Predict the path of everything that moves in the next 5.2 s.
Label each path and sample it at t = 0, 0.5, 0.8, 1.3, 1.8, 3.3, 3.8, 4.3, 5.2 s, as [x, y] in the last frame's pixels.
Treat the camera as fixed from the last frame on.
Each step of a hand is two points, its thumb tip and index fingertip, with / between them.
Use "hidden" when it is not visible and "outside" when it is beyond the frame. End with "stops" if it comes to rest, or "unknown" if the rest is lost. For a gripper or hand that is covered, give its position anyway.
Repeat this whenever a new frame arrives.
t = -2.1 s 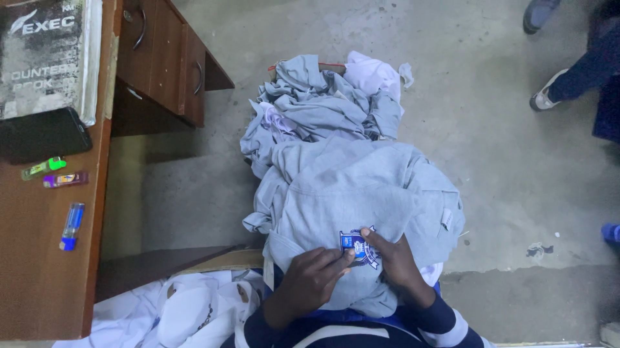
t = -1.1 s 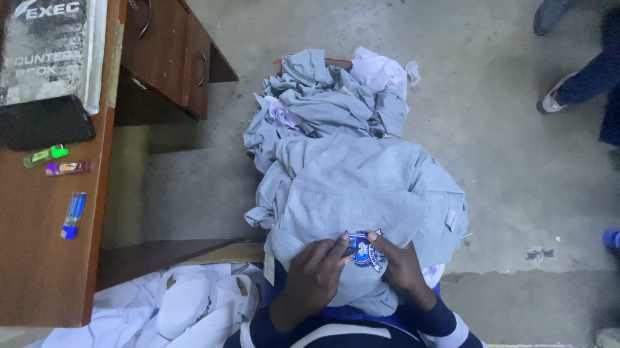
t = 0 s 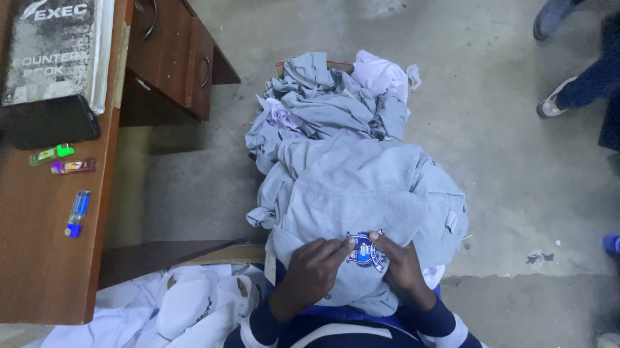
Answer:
right hand: [370, 252]/[370, 235] [372, 236]/[368, 225] [370, 243]/[368, 230] [376, 256]/[378, 239] [375, 261]/[378, 239] [379, 251]/[376, 241] [383, 244]/[374, 240] [373, 257]/[375, 236] [374, 258]/[376, 239]

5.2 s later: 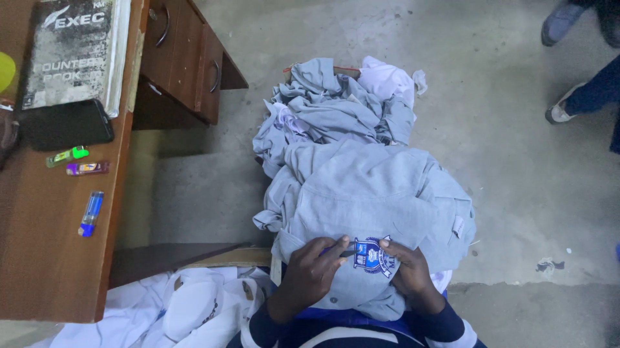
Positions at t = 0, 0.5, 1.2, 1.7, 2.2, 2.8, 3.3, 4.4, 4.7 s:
small black thread snips: [346, 253] [343, 252] [322, 246] [333, 243] [342, 240] [372, 265] stops
left hand: [342, 260]/[347, 238] [334, 253]/[348, 238] [339, 245]/[339, 225] [384, 292]/[403, 272] [357, 256]/[342, 219] [368, 273]/[374, 250] stops
right hand: [378, 262]/[380, 243] [385, 252]/[379, 236] [403, 239]/[394, 240] [406, 226]/[393, 252] [397, 228]/[381, 217] [386, 233]/[387, 218] [387, 231]/[385, 218] [391, 236]/[390, 221] [389, 236]/[389, 221]

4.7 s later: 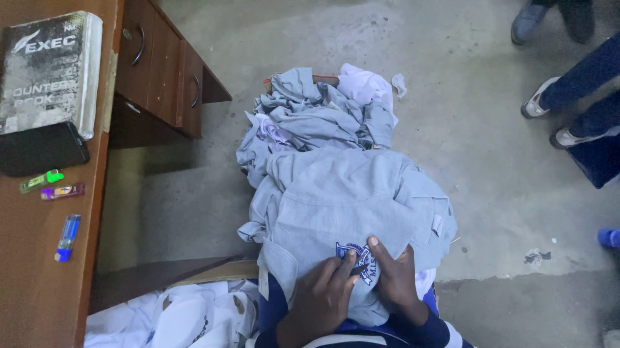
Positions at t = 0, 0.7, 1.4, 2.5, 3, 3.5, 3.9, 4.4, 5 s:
left hand: [355, 278]/[354, 253] [355, 279]/[355, 253] [355, 276]/[354, 250] [353, 275]/[353, 250] [354, 275]/[353, 251] [351, 274]/[353, 252] [346, 270]/[352, 251] [355, 279]/[355, 252] [358, 278]/[357, 252]
right hand: [371, 237]/[371, 222] [371, 237]/[370, 226] [371, 241]/[377, 228] [369, 237]/[364, 227] [369, 236]/[362, 231] [368, 237]/[364, 228] [367, 237]/[362, 229] [373, 238]/[373, 227] [373, 237]/[376, 220]

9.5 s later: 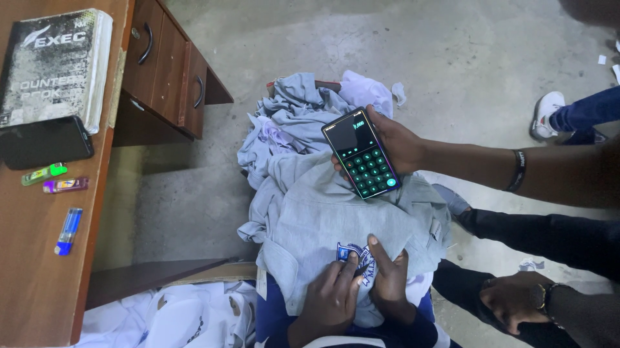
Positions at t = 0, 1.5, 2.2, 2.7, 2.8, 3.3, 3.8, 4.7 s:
grey shirt with blue crest: [348, 227] [349, 227] [348, 228] [348, 228] [350, 229] [345, 252] [347, 252] hidden
small black thread snips: [357, 271] [360, 266] [361, 267] [360, 266] [359, 269] [281, 197] hidden hidden
left hand: [359, 279]/[355, 255] [357, 271]/[359, 251] [362, 274]/[358, 251] [359, 275]/[357, 249] [361, 279]/[359, 251] [288, 193]/[297, 190] [303, 144]/[304, 140] unknown
right hand: [372, 239]/[376, 227] [375, 237]/[380, 223] [376, 237]/[385, 221] [374, 236]/[374, 225] [375, 237]/[375, 228] [405, 117]/[354, 153] [412, 112]/[356, 150] [403, 37]/[351, 85]

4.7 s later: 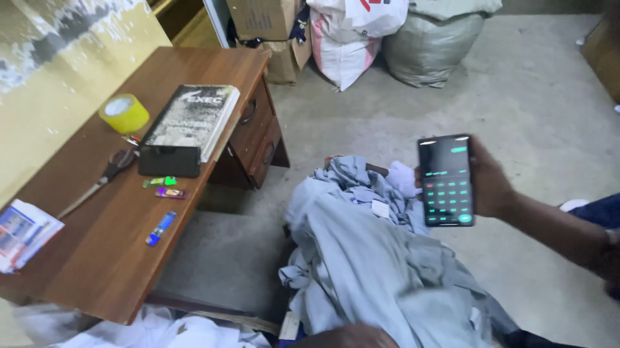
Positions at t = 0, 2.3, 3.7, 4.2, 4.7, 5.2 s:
right hand: [466, 132]/[419, 156] [449, 278]/[442, 274] [412, 280]/[409, 299] stops

